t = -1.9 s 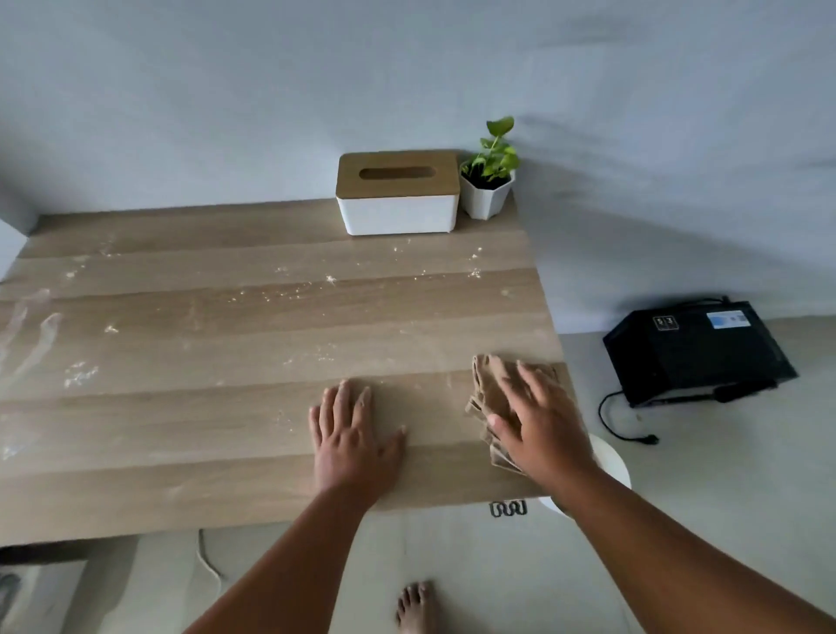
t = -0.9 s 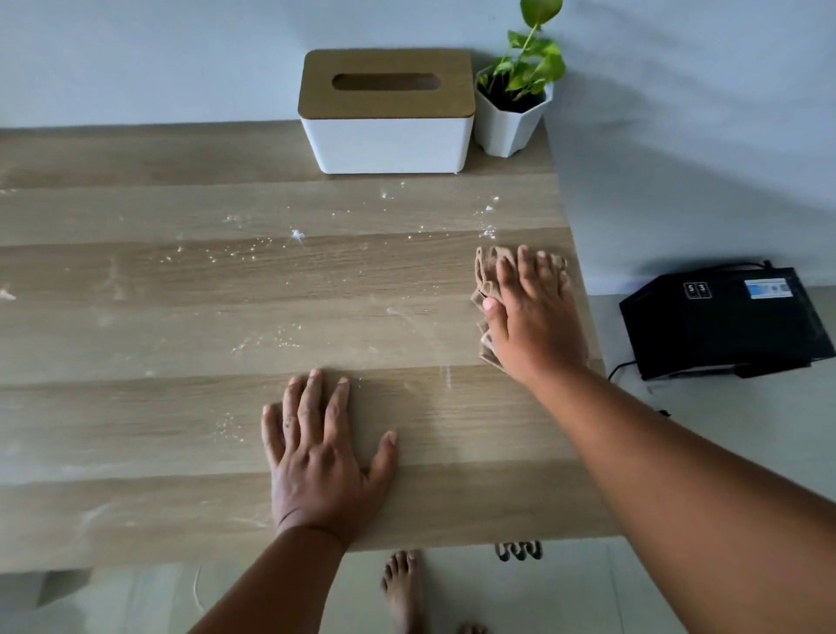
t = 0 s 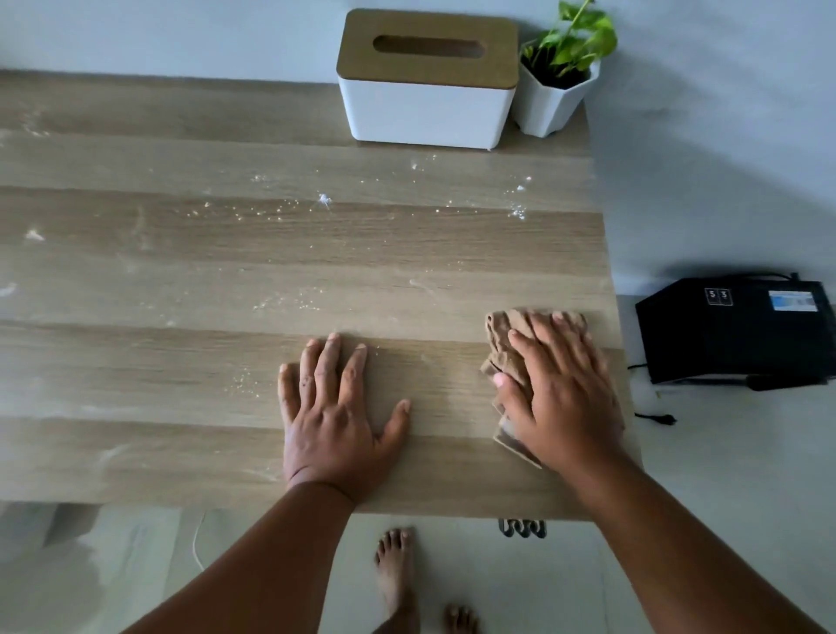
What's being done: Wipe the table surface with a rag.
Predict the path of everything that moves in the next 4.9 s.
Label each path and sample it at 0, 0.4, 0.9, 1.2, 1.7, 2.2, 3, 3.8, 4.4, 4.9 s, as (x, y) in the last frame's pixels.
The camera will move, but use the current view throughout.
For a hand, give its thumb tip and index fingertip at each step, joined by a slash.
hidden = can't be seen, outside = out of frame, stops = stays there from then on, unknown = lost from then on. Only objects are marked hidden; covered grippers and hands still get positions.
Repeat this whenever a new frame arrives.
brown rag: (546, 382) (488, 362) (549, 389) (518, 290) (548, 393) (546, 248) (508, 294) (513, 252) (461, 225) (489, 213)
right hand: (505, 378)/(517, 338) (437, 353)/(448, 309) (505, 381)/(522, 335) (474, 276)/(496, 245) (512, 383)/(519, 351) (511, 234)/(524, 208) (478, 287)/(469, 265) (483, 243)/(478, 218) (428, 216)/(427, 192) (460, 199)/(467, 191)

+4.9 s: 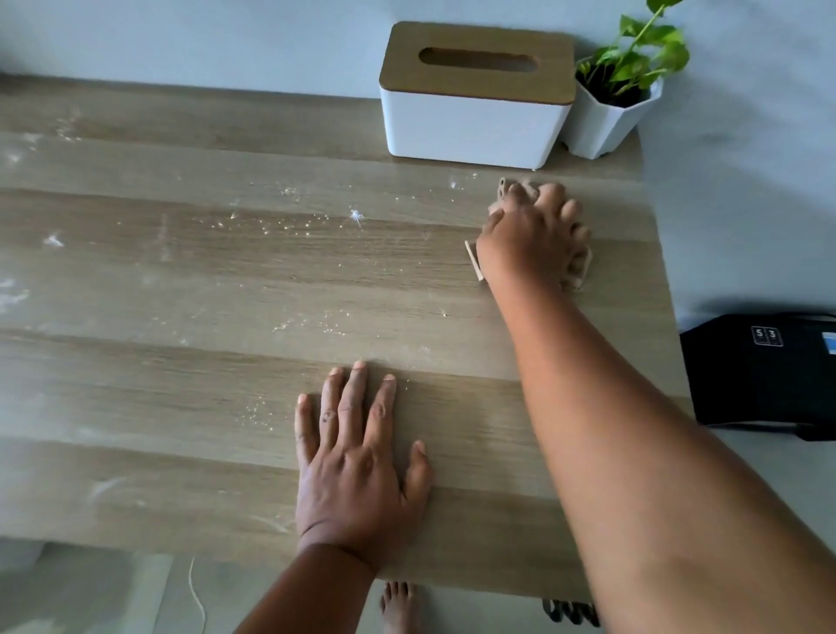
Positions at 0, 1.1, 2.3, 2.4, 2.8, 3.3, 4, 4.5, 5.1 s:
brown rag: (533, 238) (510, 297) (485, 425) (532, 448) (489, 427) (554, 448) (487, 413) (556, 383) (599, 467)
left hand: (415, 446)/(384, 385) (421, 444)/(386, 380) (405, 447)/(388, 376) stops
right hand: (502, 221)/(509, 213) (474, 292)/(466, 267) (439, 433)/(424, 390) (488, 457)/(474, 409) (439, 429)/(438, 378) (501, 435)/(513, 380) (443, 418)/(432, 366) (513, 376)/(515, 330) (560, 467)/(569, 407)

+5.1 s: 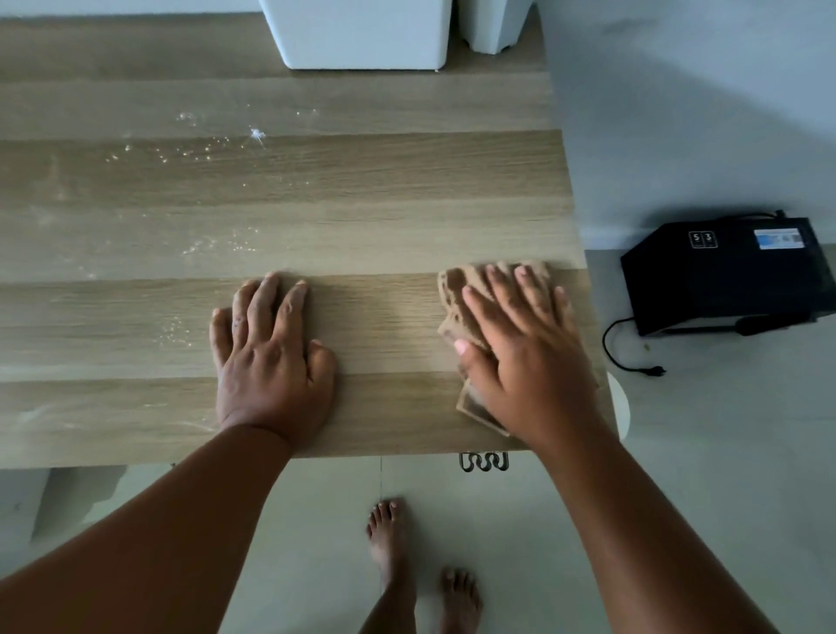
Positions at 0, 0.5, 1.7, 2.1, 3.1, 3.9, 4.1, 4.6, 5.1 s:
brown rag: (512, 345) (420, 322) (377, 219) (352, 187) (418, 340) (419, 337) (419, 337) (410, 341) (377, 354)
left hand: (314, 344)/(295, 285) (318, 343)/(297, 285) (319, 343)/(297, 283) (317, 342)/(296, 281) (319, 346)/(298, 284) (316, 345)/(298, 286) (318, 342)/(300, 287) (471, 336)/(432, 273) (432, 363)/(400, 318)
right hand: (467, 341)/(476, 290) (367, 326)/(374, 274) (349, 233)/(335, 202) (305, 192)/(302, 157) (369, 345)/(378, 293) (489, 303)/(493, 262) (487, 301)/(491, 260) (482, 297)/(491, 255) (483, 298)/(492, 262)

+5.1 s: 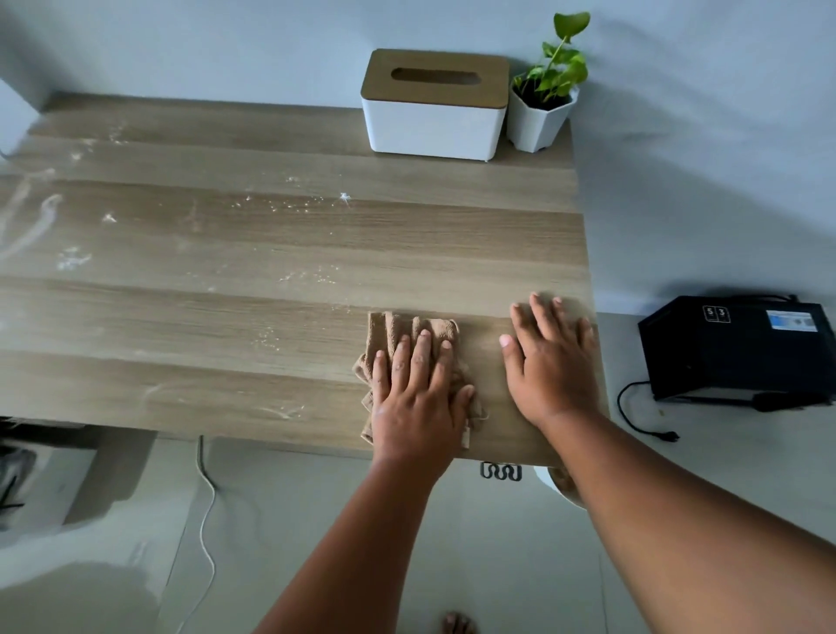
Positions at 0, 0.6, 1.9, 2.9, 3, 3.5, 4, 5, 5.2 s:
brown rag: (415, 376) (269, 364) (339, 344) (279, 321) (286, 287) (351, 364) (289, 259) (340, 226) (335, 276)
left hand: (464, 385)/(440, 347) (323, 357)/(282, 312) (356, 350)/(368, 313) (306, 320)/(308, 288) (319, 283)/(310, 250) (372, 366)/(380, 326) (313, 248)/(297, 227) (367, 225)/(369, 195) (356, 282)/(365, 250)
right hand: (508, 339)/(518, 311) (445, 290)/(467, 264) (435, 284)/(472, 257) (434, 279)/(470, 255) (433, 284)/(470, 256) (432, 283)/(470, 257) stops

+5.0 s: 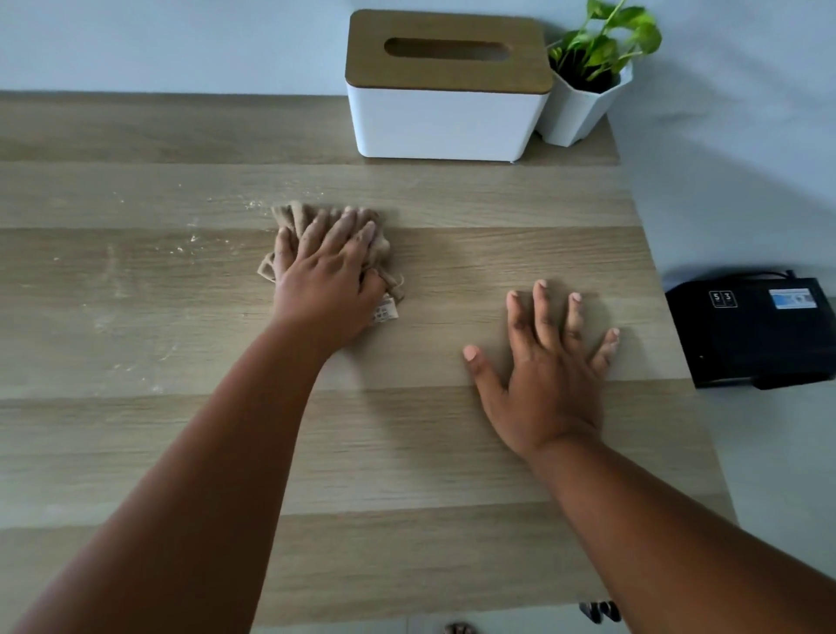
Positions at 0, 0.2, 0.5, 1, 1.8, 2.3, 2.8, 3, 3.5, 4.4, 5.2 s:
brown rag: (330, 264) (334, 336) (311, 387) (357, 357) (371, 228) (356, 483) (365, 282) (375, 388) (251, 260) (293, 209) (327, 403)
left hand: (376, 269)/(370, 222) (376, 357)/(378, 305) (356, 399)/(347, 341) (400, 382)/(407, 323) (419, 233)/(403, 195) (407, 506)/(396, 433) (414, 289)/(393, 242) (420, 404)/(406, 346) (304, 248)/(259, 221) (340, 211)/(322, 171) (372, 445)/(382, 366)

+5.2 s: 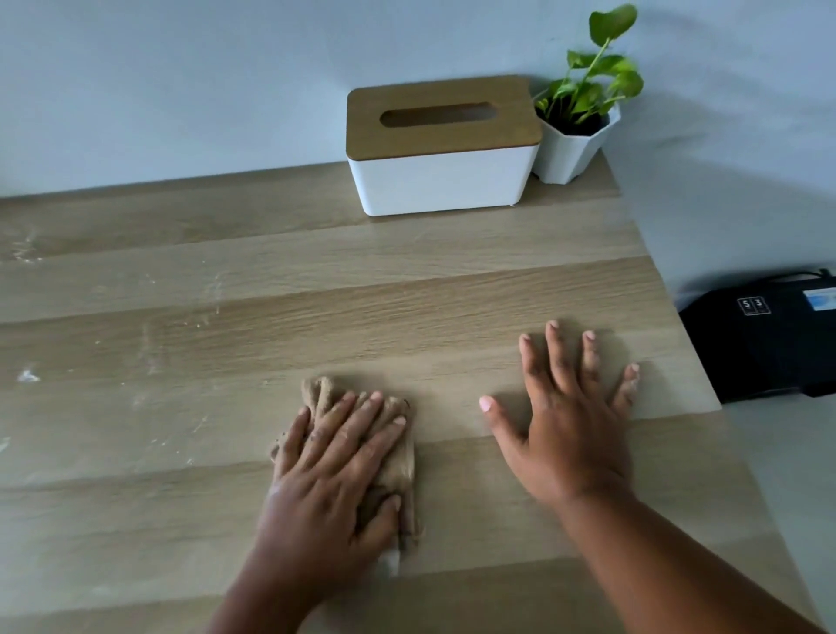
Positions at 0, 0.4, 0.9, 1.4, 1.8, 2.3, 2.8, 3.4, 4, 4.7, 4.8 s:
brown rag: (347, 464) (322, 290) (370, 549) (362, 289) (428, 354) (309, 346) (356, 348) (376, 509) outside (152, 492) (191, 489)
left hand: (395, 504)/(399, 422) (365, 290)/(349, 245) (420, 596)/(422, 517) (405, 287)/(372, 249) (471, 375)/(471, 322) (356, 347)/(335, 297) (401, 356)/(386, 304) (427, 523)/(412, 452) outside/(276, 580) (214, 483)/(163, 428) (247, 488)/(214, 426)
right hand: (487, 398)/(527, 344) (487, 397)/(528, 339) (489, 397)/(525, 345) (490, 399)/(527, 345) (503, 400)/(527, 344) (505, 402)/(526, 341) (496, 401)/(528, 337) (495, 408)/(510, 364) (374, 450)/(372, 417) (318, 414)/(339, 360) (318, 415)/(341, 358)

